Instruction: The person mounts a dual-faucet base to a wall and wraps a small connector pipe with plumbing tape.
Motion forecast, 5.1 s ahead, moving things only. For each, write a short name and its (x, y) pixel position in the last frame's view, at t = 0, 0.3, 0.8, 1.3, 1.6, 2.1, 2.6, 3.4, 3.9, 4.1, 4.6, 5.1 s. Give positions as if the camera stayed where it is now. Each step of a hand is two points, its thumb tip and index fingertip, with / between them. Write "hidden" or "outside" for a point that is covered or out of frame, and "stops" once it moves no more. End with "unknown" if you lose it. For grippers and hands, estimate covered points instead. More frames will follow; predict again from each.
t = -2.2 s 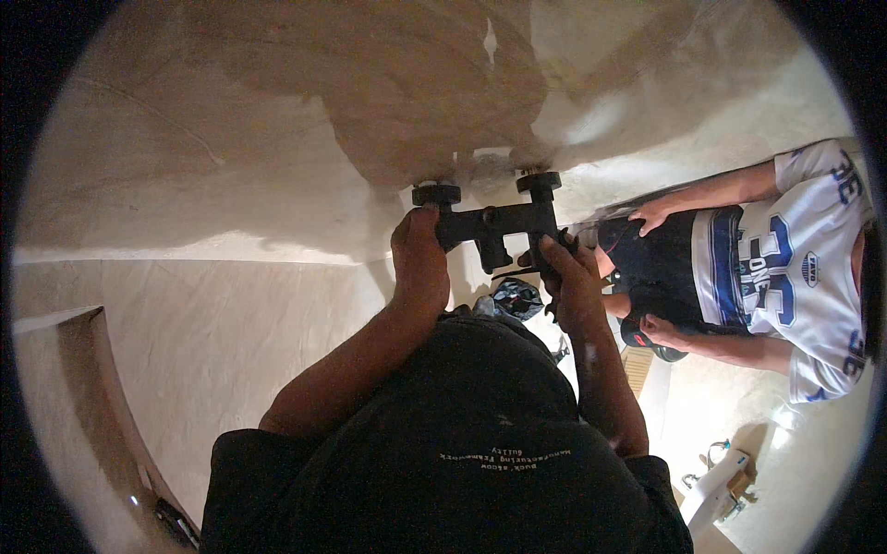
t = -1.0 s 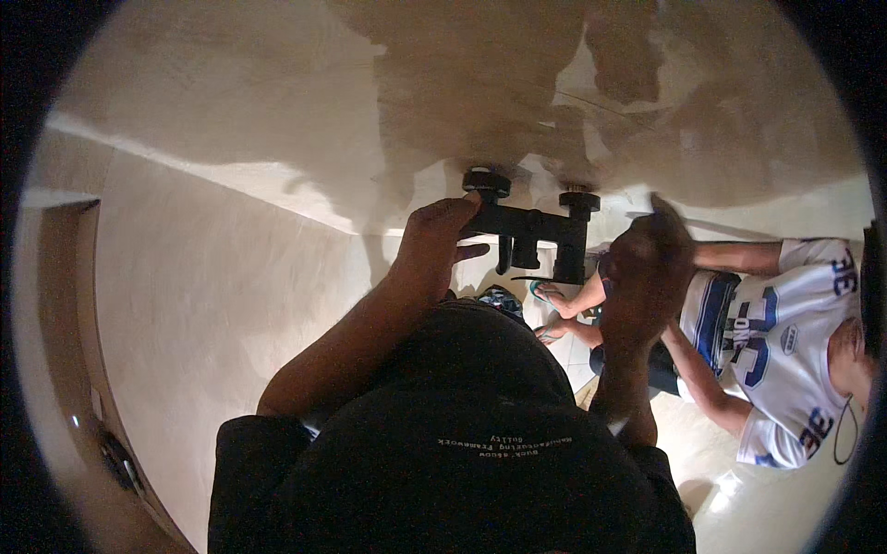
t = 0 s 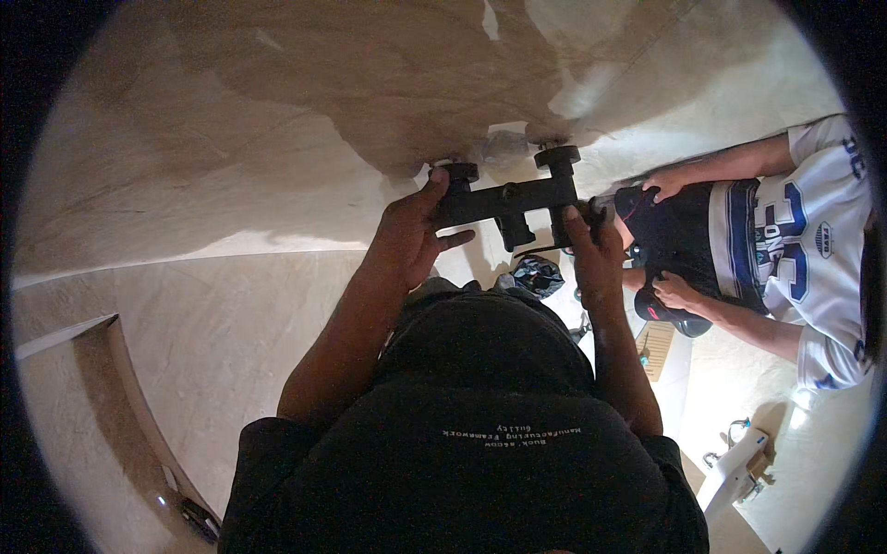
black dual faucet mixer body: (510, 199) (469, 204) (469, 215) (476, 217) (481, 222) (497, 222) (516, 222) (523, 222) (522, 223) (528, 222) stops
small black open-end wrench: (596, 222) hidden hidden hidden hidden hidden (598, 253) (605, 298) (600, 301) (603, 304) (601, 308) (632, 270)
left hand: (436, 172)/(457, 178) (429, 183)/(457, 181) (435, 194)/(458, 189) (426, 191)/(454, 189) (428, 189)/(463, 187) (438, 189)/(474, 184) (436, 189)/(469, 185) (427, 185)/(473, 184) (427, 187)/(472, 184) (435, 187)/(468, 187) (434, 187)/(478, 185) (458, 211)/(469, 216)
right hand: (575, 207)/(575, 216) (495, 200)/(495, 177) (462, 213)/(458, 193) (489, 190)/(480, 173) (487, 191)/(482, 174) (524, 184)/(517, 170) (570, 241)/(570, 232) (583, 286)/(580, 273) (575, 292)/(574, 278) (578, 293)/(577, 279) (576, 295)/(576, 284) (608, 254)/(617, 244)

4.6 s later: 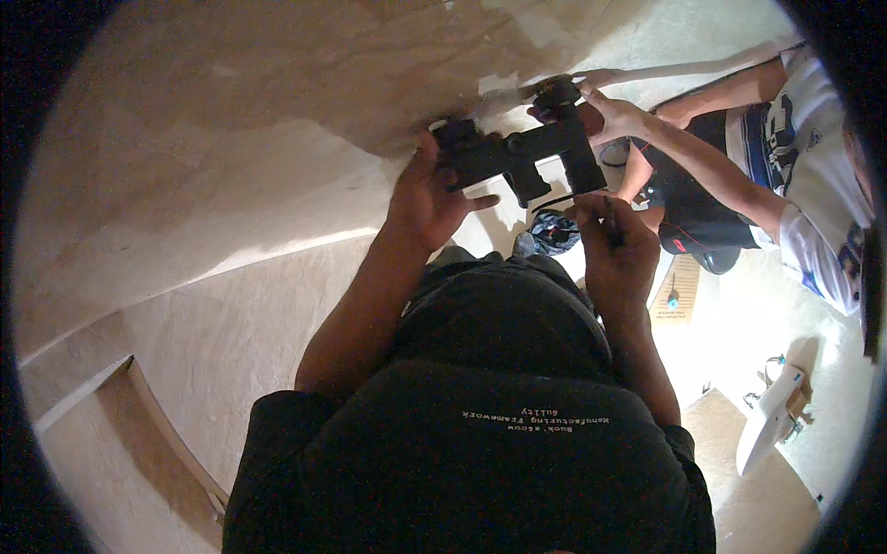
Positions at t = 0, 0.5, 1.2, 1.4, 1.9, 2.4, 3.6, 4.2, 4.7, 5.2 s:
small black open-end wrench: (611, 224) (636, 185) (601, 167) (600, 162) (593, 146) (585, 151) stops
left hand: (426, 131)/(469, 125) (453, 151)/(467, 157) (446, 157)/(456, 154) (442, 161)/(456, 152) (441, 159)/(454, 150) (435, 160)/(445, 152) (440, 164)/(457, 151) (454, 159)/(447, 170) (455, 168)/(446, 175) (449, 161)/(452, 176)
right hand: (585, 215)/(582, 204) (608, 171)/(616, 163) (588, 162)/(574, 175) (582, 161)/(564, 167) (574, 164)/(559, 159) (567, 162)/(552, 161) (570, 160)/(555, 158) (569, 160)/(557, 161) (566, 164)/(557, 163) (565, 163)/(552, 157)

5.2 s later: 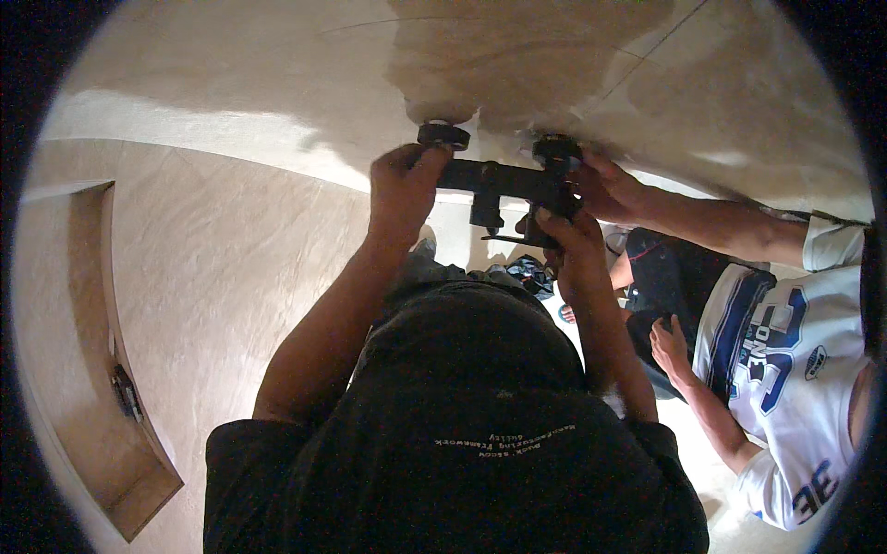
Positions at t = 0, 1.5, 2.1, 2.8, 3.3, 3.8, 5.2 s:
small black open-end wrench: (568, 215) (552, 264) (551, 262) (553, 262) (584, 217) (577, 221) (578, 225)
left hand: (444, 150)/(443, 165) (445, 156)/(449, 156) (440, 148)/(453, 163) (451, 152)/(454, 162) (448, 148)/(461, 168) (439, 143)/(452, 154) (448, 153)/(462, 157)
right hand: (542, 214)/(538, 204) (520, 212)/(516, 191) (511, 199)/(524, 178) (513, 202)/(504, 174) (539, 227)/(536, 209) (550, 221)/(543, 219) (555, 224)/(547, 218)

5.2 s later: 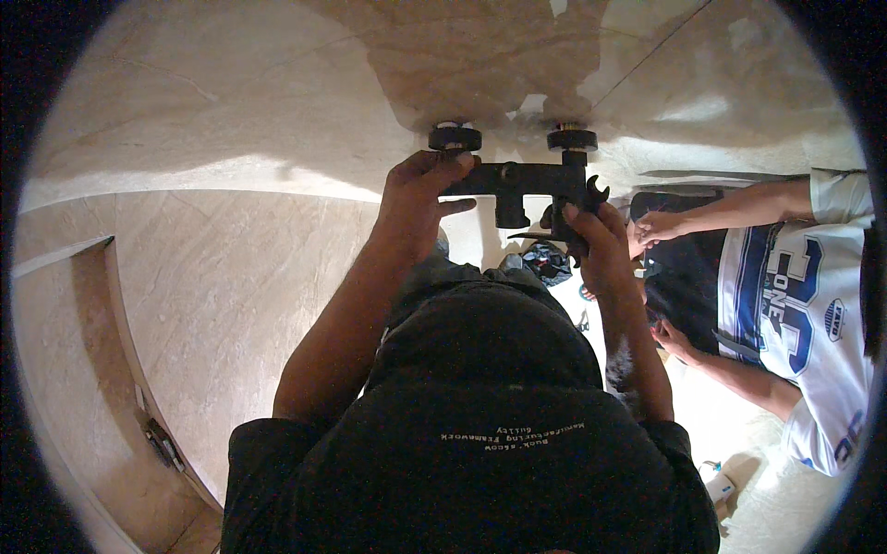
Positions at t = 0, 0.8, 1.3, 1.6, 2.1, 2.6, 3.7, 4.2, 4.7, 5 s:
black dual faucet mixer body: (520, 180) (523, 179) (526, 182) (524, 191) (478, 152) (558, 128) (601, 234) stops
small black open-end wrench: (592, 206) (590, 204) (593, 205) (587, 211) (586, 226) hidden (628, 237) (456, 58) (452, 72) (454, 75)
round black flange cover: (455, 138) (455, 138) (455, 138) (455, 138) (455, 138) (455, 138) (390, 62) (400, 54) (400, 62) (398, 63)
left hand: (452, 156)/(464, 157) (447, 151)/(461, 159) (441, 157)/(460, 163) (447, 174)/(462, 171) (465, 153)/(484, 159) (499, 147)/(507, 151) (372, 55)/(405, 58) (380, 48)/(410, 61) (385, 52)/(404, 63) (381, 55)/(401, 65)
right hand: (569, 209)/(560, 205) (569, 209)/(557, 204) (570, 212)/(558, 206) (565, 220)/(554, 210) (572, 237)/(557, 214) (622, 256)/(614, 226) (613, 217)/(616, 221) (415, 49)/(429, 58) (421, 56)/(433, 67) (423, 63)/(433, 70)

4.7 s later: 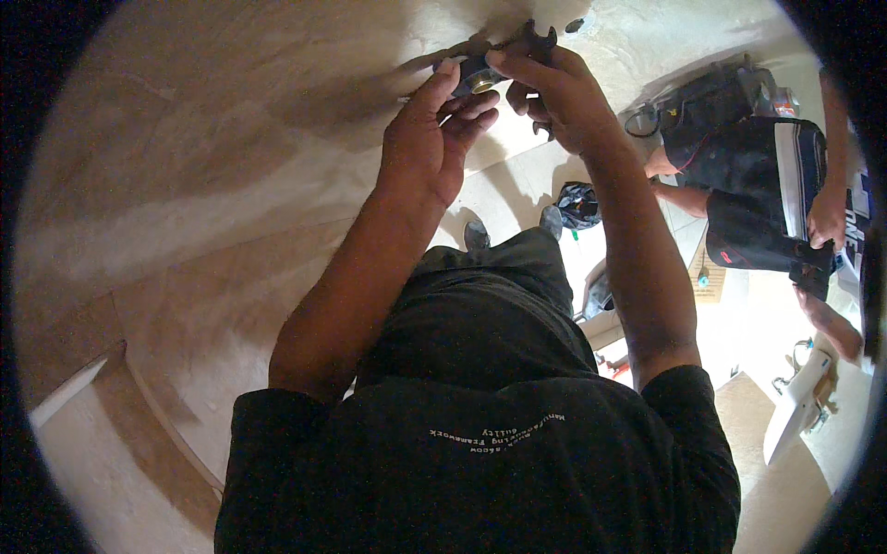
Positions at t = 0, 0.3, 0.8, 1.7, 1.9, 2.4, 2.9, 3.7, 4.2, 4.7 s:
small black open-end wrench: (541, 72) (543, 75) (579, 163) (499, 122) (486, 128) (437, 139) (450, 133) (451, 124) (464, 124) (462, 123)
round black flange cover: (478, 73) (477, 76) (466, 165) (462, 195) (451, 204) (377, 217) (370, 224) (346, 236) (390, 244) (441, 241)
brass offset connector pipe: (481, 83) (481, 83) (481, 83) (481, 83) (481, 83) (481, 83) (481, 83) (457, 117) (450, 116) (462, 109)
left hand: (446, 65)/(465, 73) (446, 71)/(467, 76) (431, 150)/(472, 149) (447, 153)/(453, 155) (439, 160)/(444, 164) (390, 162)/(391, 171) (383, 166)/(389, 177) (360, 179)/(362, 193) (387, 177)/(404, 206) (424, 172)/(445, 207)
right hand: (499, 60)/(505, 70) (503, 68)/(507, 74) (570, 166)/(566, 157) (509, 131)/(499, 130) (491, 140)/(481, 138) (437, 151)/(422, 152) (447, 140)/(430, 141) (437, 133)/(411, 141) (414, 157)/(419, 142) (420, 142)/(416, 143)

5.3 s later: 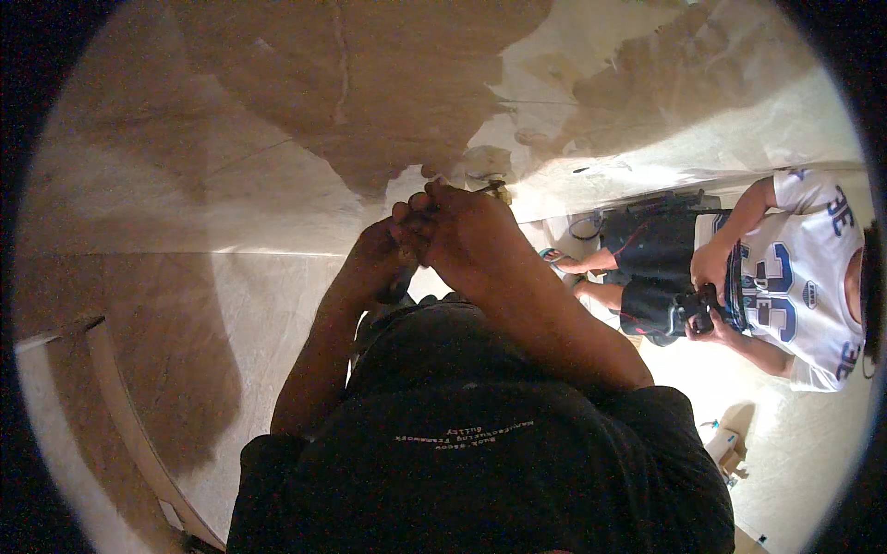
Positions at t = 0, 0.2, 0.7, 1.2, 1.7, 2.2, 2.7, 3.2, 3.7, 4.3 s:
small black open-end wrench: (474, 193) (468, 197) (475, 201) (481, 218) (487, 238) (495, 263) (505, 280) (514, 271) (537, 256) (526, 246)
round black flange cover: (396, 285) (404, 282) (424, 272) (429, 282) (471, 313) (500, 319) (478, 334) (493, 335) (504, 345) (497, 335)
brass offset connector pipe: (502, 191) (500, 193) (504, 196) (498, 215) (491, 234) (485, 252) (475, 278) (493, 272) (492, 267) (481, 259)
left hand: (420, 238)/(423, 226) (451, 265)/(449, 253) (441, 221)/(454, 212) (441, 214)/(454, 206) (487, 241)/(498, 241) (506, 259)/(509, 273) (482, 273)/(506, 278) (493, 274)/(519, 284) (499, 278)/(512, 292) (494, 275)/(488, 293)
right hand: (416, 227)/(418, 216) (417, 218)/(411, 218) (425, 242)/(419, 234) (422, 243)/(431, 212) (442, 293)/(423, 271) (517, 274)/(500, 260) (556, 281)/(550, 267) (566, 294)/(568, 278) (586, 276)/(580, 262) (564, 262)/(554, 251)

